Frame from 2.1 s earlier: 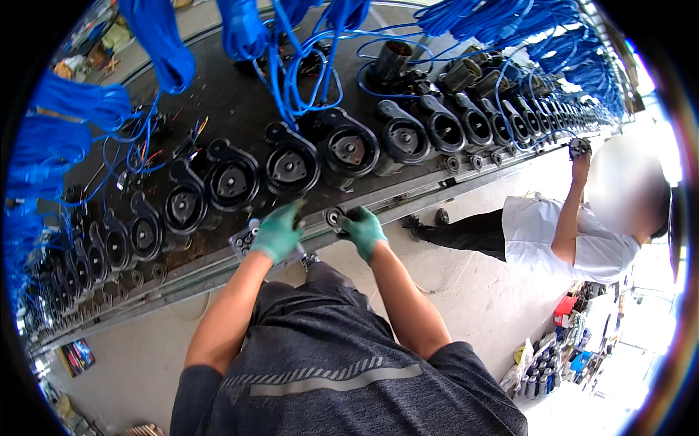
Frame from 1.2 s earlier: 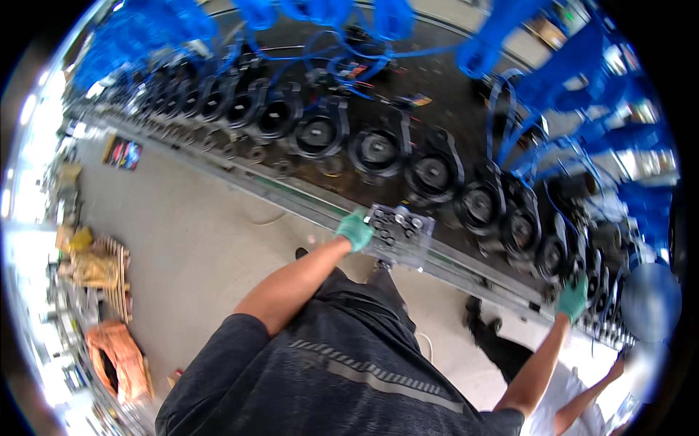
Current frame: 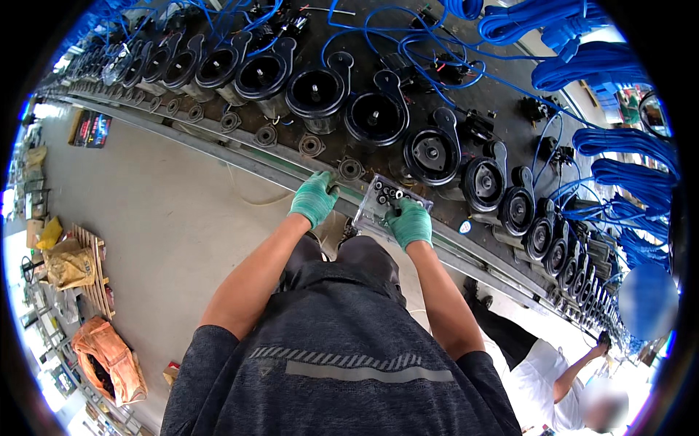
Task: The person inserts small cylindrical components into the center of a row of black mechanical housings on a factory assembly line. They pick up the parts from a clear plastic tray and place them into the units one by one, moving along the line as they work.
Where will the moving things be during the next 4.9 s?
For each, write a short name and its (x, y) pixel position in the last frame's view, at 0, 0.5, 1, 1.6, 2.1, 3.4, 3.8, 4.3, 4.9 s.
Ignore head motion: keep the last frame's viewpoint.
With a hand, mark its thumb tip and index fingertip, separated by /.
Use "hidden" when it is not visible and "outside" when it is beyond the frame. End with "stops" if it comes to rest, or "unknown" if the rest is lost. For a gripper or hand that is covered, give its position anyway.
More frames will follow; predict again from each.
small clear plastic parts tray: (391, 209) (391, 209) (391, 209) (391, 209) (391, 209) (376, 202) (363, 193) stops
triangular metal cover plate: (349, 168) (349, 168) (352, 171) (357, 176) (336, 175) (379, 117) stops
small black and white seal ring: hidden (358, 171) (356, 174) (347, 176) (340, 178) hidden hidden hidden hidden
left hand: (333, 188)/(333, 173) (337, 192)/(345, 170) (336, 193)/(351, 174) (342, 191)/(350, 177) (324, 180)/(328, 161) (309, 168)/(312, 150) (304, 164)/(308, 143) (305, 169)/(310, 150) (305, 170)/(315, 151)
right hand: (387, 209)/(394, 206) (358, 171)/(364, 169) (362, 173)/(372, 169) (366, 178)/(374, 172) (347, 184)/(355, 180) (400, 224)/(405, 208) (369, 210)/(380, 205) (331, 160)/(337, 163) (324, 152)/(333, 159)

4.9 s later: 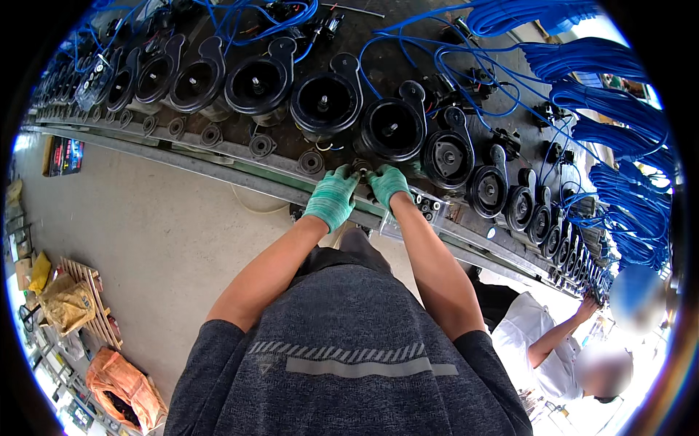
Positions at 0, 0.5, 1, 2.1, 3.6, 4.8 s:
rusty triangular metal cover plate: (360, 171) (362, 173) (363, 174) (404, 120) (394, 128) (394, 128)
left hand: (349, 194)/(358, 174) (350, 196)/(359, 172) (354, 199)/(361, 178) (311, 202)/(310, 183) (289, 190)/(289, 174) (291, 189)/(293, 174)
right hand: (364, 172)/(370, 177) (367, 169)/(369, 169) (362, 170)/(368, 166) (414, 141)/(421, 133) (383, 203)/(383, 188) (388, 205)/(390, 198)

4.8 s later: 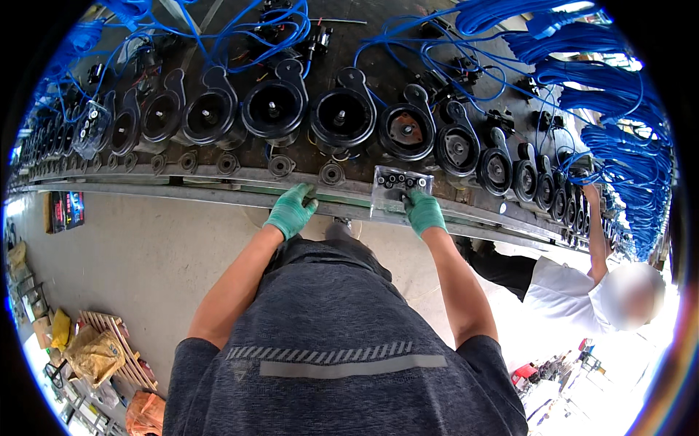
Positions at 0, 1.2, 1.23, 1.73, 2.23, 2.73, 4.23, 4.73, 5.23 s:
triangular metal cover plate: (332, 173) (335, 173) (335, 173) (332, 174) (327, 182) (343, 110) (339, 115) stops
small black and white seal ring: (405, 197) (338, 176) (338, 176) (334, 180) (328, 184) hidden hidden hidden hidden
left hand: (315, 202)/(313, 188) (321, 198)/(329, 176) (321, 198)/(330, 177) (321, 194)/(327, 178) (302, 198)/(299, 179) (267, 206)/(265, 187) (276, 191)/(277, 169) (275, 189)/(285, 167) (280, 185)/(283, 173)
right hand: (405, 201)/(406, 193) (342, 177)/(346, 174) (342, 177)/(346, 174) (338, 173)/(351, 165) (340, 188)/(342, 175) (357, 130)/(353, 118) (299, 165)/(299, 168) (298, 168)/(306, 170) (301, 170)/(315, 163)

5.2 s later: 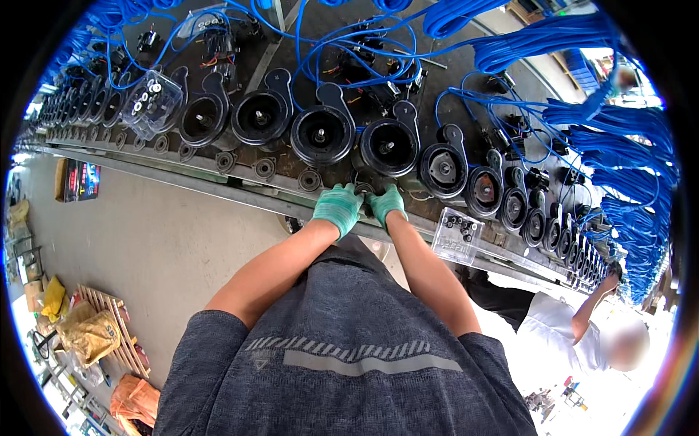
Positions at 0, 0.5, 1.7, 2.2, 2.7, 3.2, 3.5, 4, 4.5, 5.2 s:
small clear plastic parts tray: (457, 237) (457, 237) (457, 237) (455, 232) (382, 216) (355, 214) (350, 205) stops
triangular metal cover plate: (364, 194) (356, 196) (390, 143) stops
left hand: (354, 209)/(357, 198) (341, 208)/(343, 187) (312, 210)/(314, 190) (287, 232)/(290, 221) (279, 216)/(282, 206) (273, 204)/(280, 190) (262, 200)/(270, 188) (264, 194)/(269, 184) (292, 198)/(302, 181) (297, 199)/(311, 183)
right hand: (365, 195)/(376, 189) (363, 198)/(364, 191) (400, 165)/(398, 152) (426, 236)/(438, 230) (348, 218)/(357, 210) (351, 217)/(359, 211) (376, 225)/(380, 216) (346, 205)/(357, 197) (321, 183)/(326, 183) (331, 184)/(335, 179)

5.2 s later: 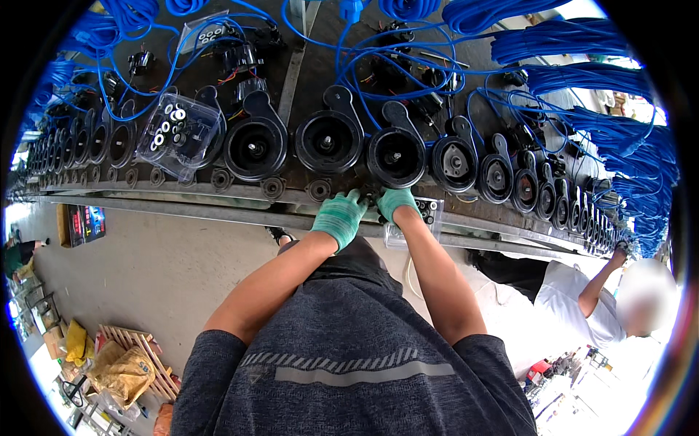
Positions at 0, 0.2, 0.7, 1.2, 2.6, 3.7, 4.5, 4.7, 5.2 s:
triangular metal cover plate: (370, 198) (371, 195) (364, 194) (406, 168) (395, 156) stops
triangular metal cover plate: (319, 190) (319, 190) (319, 190) (319, 190) (327, 202) (343, 215) (331, 129) (334, 132) (334, 139)
left hand: (354, 216)/(364, 198) (357, 212)/(361, 203) (352, 215)/(358, 196) (320, 202)/(314, 180) (319, 194)/(330, 189) (342, 221)/(347, 199) (326, 141)/(332, 121) (330, 142)/(340, 129) (330, 158)/(339, 143)
right hand: (376, 194)/(378, 188) (374, 190)/(373, 183) (369, 195)/(380, 185) (409, 192)/(416, 180) (404, 211)/(409, 206) (350, 218)/(355, 214) (400, 222)/(403, 212) (414, 223)/(417, 215) (398, 213)/(408, 200)

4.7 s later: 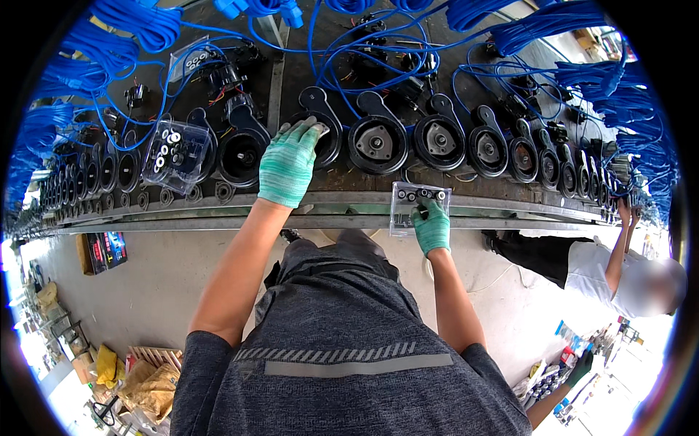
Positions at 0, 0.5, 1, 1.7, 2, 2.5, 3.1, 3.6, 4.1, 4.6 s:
triangular metal cover plate: (272, 191) (272, 191) (272, 191) (281, 195) (310, 205) (324, 209) (330, 213) (324, 213) (235, 150) (241, 156)
small black and white seal ring: hidden hidden hidden hidden (317, 206) (325, 209) (332, 214) (326, 217) hidden hidden
left hand: (313, 141)/(321, 127) (316, 155)/(322, 140) (270, 207)/(257, 194) (295, 206)/(273, 179) (324, 224)/(310, 185) (331, 232)/(322, 186) (327, 220)/(322, 199) (325, 217)/(319, 204) (233, 158)/(229, 153) (238, 183)/(228, 173)
right hand: (416, 211)/(419, 202) (401, 202)/(409, 188) (405, 207)/(408, 191) (367, 215)/(369, 207) (325, 215)/(326, 206) (334, 211)/(334, 194) (336, 216)/(338, 211) (328, 219)/(331, 210) (452, 209)/(456, 196) (439, 216)/(442, 209)

